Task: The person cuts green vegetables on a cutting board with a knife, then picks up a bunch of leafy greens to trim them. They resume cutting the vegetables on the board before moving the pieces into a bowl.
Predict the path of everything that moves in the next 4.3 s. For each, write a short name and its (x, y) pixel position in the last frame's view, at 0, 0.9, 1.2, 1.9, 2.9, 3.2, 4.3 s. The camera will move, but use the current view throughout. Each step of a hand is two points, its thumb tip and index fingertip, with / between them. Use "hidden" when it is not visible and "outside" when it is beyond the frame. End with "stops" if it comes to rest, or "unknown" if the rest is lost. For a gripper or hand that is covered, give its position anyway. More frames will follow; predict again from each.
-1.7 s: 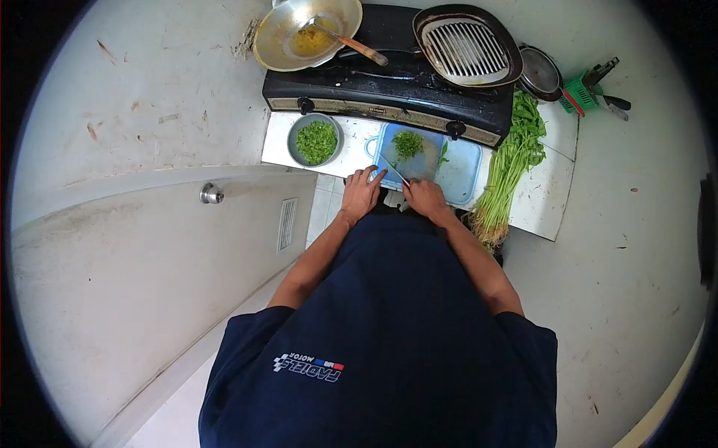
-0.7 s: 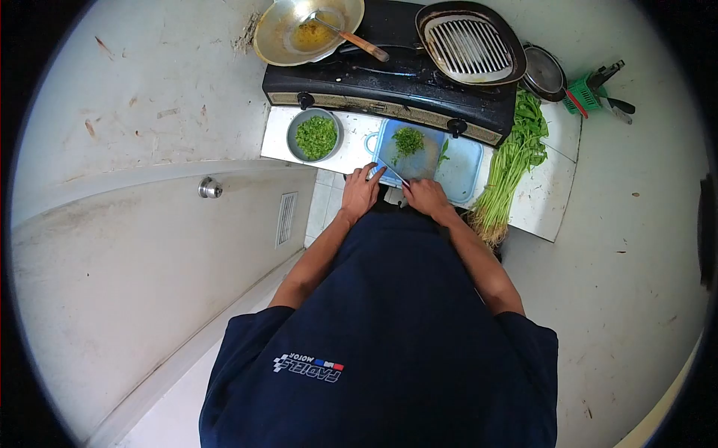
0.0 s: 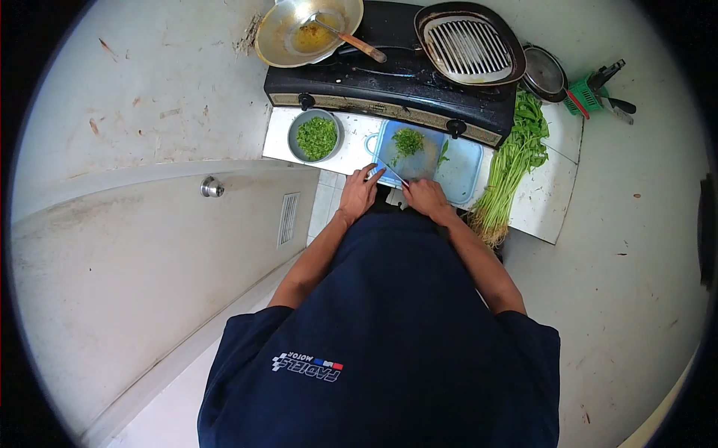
red-handled kitchen knife: (397, 176) (403, 164) (409, 161) (449, 164) (496, 211) (499, 207) (484, 139)
small leafy green sprig: (444, 149) (444, 149) (444, 149) (444, 149) hidden hidden (442, 173)
left hand: (373, 188)/(384, 170) (375, 170)/(378, 154) (392, 172)/(397, 148) (399, 165)/(401, 141) (437, 161)/(442, 162) (437, 161)/(442, 161) (458, 165)/(461, 165)
right hand: (405, 187)/(413, 190) (412, 178)/(422, 180) (418, 175)/(425, 169) (453, 185)/(461, 190) (491, 208)/(490, 216) (493, 203)/(491, 210) (470, 165)/(475, 157)

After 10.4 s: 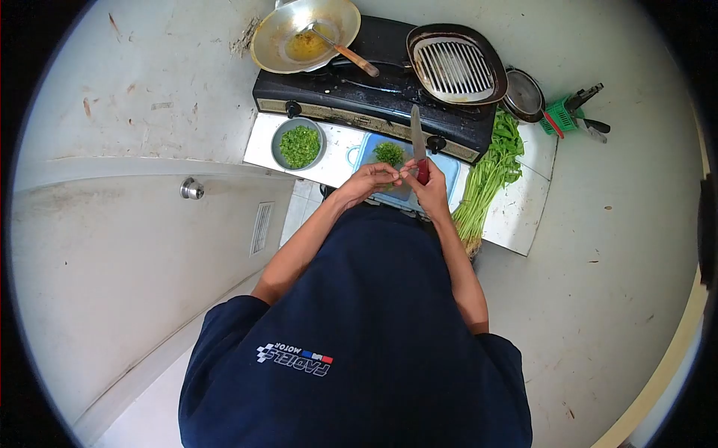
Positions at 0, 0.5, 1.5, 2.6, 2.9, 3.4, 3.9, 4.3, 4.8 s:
red-handled kitchen knife: (420, 146) (397, 171) (385, 184) stops
small leafy green sprig: (393, 183) (358, 177) (361, 176) (362, 176) stops
left hand: (395, 176)/(399, 178) (363, 174)/(363, 172) stops
right hand: (403, 173)/(407, 167) (396, 185)/(401, 188) (387, 196)/(394, 197) stops

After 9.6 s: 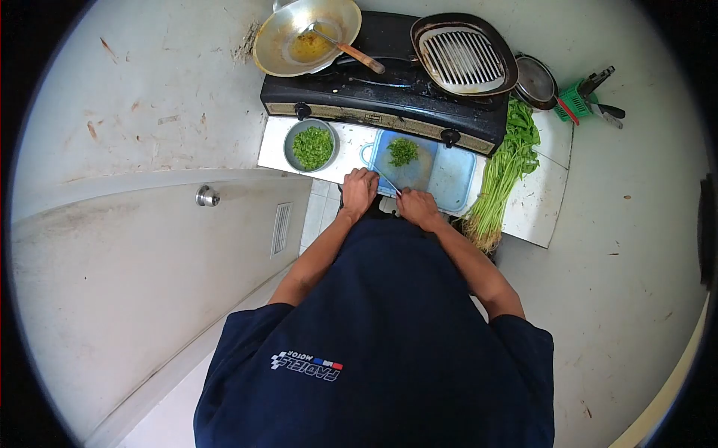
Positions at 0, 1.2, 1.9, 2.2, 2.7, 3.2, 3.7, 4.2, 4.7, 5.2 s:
red-handled kitchen knife: (394, 187) (392, 189) (393, 185) (403, 175) (399, 182) stops

